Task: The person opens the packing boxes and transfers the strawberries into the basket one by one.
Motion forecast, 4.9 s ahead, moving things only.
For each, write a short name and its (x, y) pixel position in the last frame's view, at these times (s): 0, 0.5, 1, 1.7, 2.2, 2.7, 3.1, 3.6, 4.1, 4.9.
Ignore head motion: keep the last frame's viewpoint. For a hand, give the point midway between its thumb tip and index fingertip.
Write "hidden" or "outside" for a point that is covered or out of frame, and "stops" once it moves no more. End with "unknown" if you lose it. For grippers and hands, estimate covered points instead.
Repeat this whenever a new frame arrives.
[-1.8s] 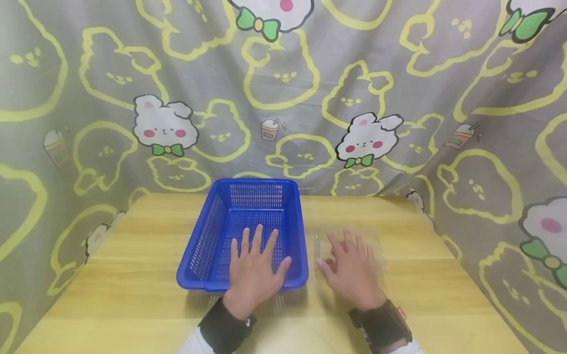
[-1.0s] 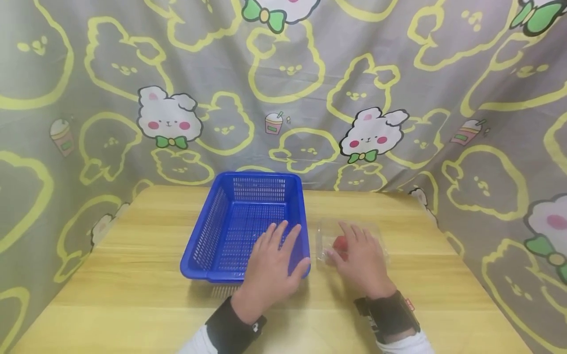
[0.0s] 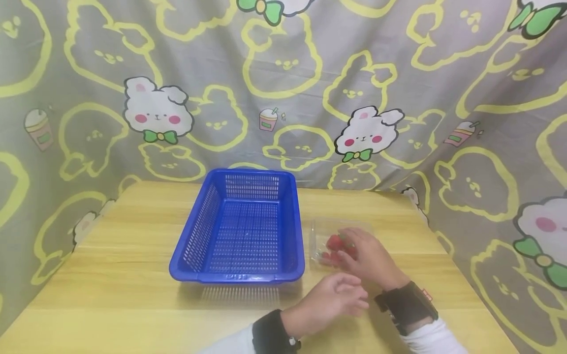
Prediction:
left hand: (363, 290) (343, 272) (339, 268) (341, 265) (341, 268) (340, 269) (341, 271) (342, 270) (356, 285) (291, 246)
right hand: (339, 246) (332, 258) (334, 256) (335, 256) (335, 258) (337, 254) (344, 229) (346, 197) (344, 205) (345, 217)

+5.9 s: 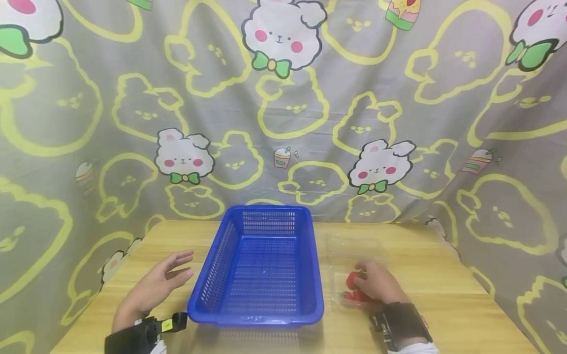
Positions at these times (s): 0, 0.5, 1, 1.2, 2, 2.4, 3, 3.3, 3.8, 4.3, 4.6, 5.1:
large red strawberry: (353, 280) (353, 279) (352, 278) (351, 277) (351, 273) (352, 271) (352, 268) (352, 267) (352, 264) (351, 261) (351, 260) (349, 257)
left hand: (191, 262) (211, 269) stops
right hand: (356, 277) (355, 281) (353, 280) (352, 278) (350, 273) (351, 272) (353, 269) (353, 268) (352, 264) (353, 261) stops

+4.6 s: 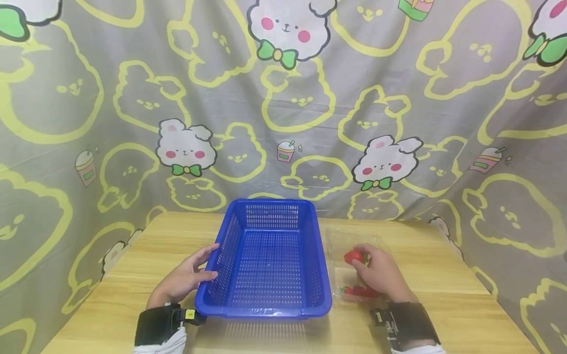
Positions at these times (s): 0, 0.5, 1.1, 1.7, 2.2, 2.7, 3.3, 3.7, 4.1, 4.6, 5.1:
large red strawberry: (353, 258) (351, 255) (348, 250) (342, 248) (337, 247) (330, 249) (324, 252) (319, 254) (317, 256) (310, 259) (305, 263)
right hand: (355, 257) (353, 255) (350, 249) (344, 249) (339, 248) (329, 250) (324, 252) (320, 255) (318, 257) (310, 261) (306, 265)

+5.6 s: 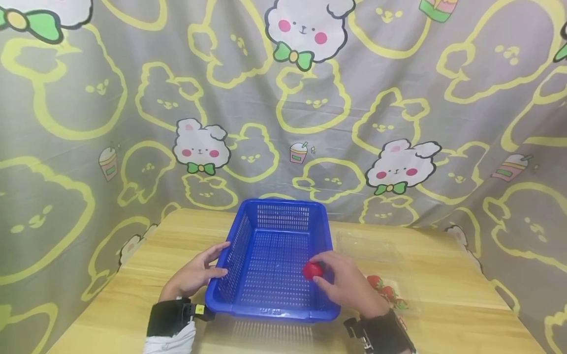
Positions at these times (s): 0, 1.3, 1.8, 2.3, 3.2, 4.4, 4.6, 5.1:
large red strawberry: (313, 271) (278, 296) stops
right hand: (313, 273) (315, 274) (325, 266) (348, 257) (375, 269) (374, 279) stops

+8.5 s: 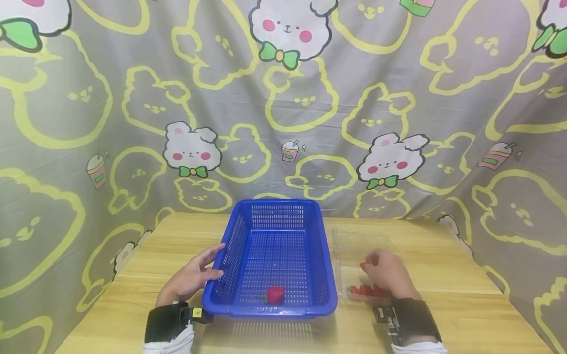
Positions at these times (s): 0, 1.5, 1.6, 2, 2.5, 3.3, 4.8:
small red strawberry: (368, 264) (360, 258) (359, 257) (355, 255) (348, 254) (338, 256) (323, 261)
right hand: (367, 266) (360, 258) (359, 257) (355, 255) (349, 254) (338, 255) (324, 262)

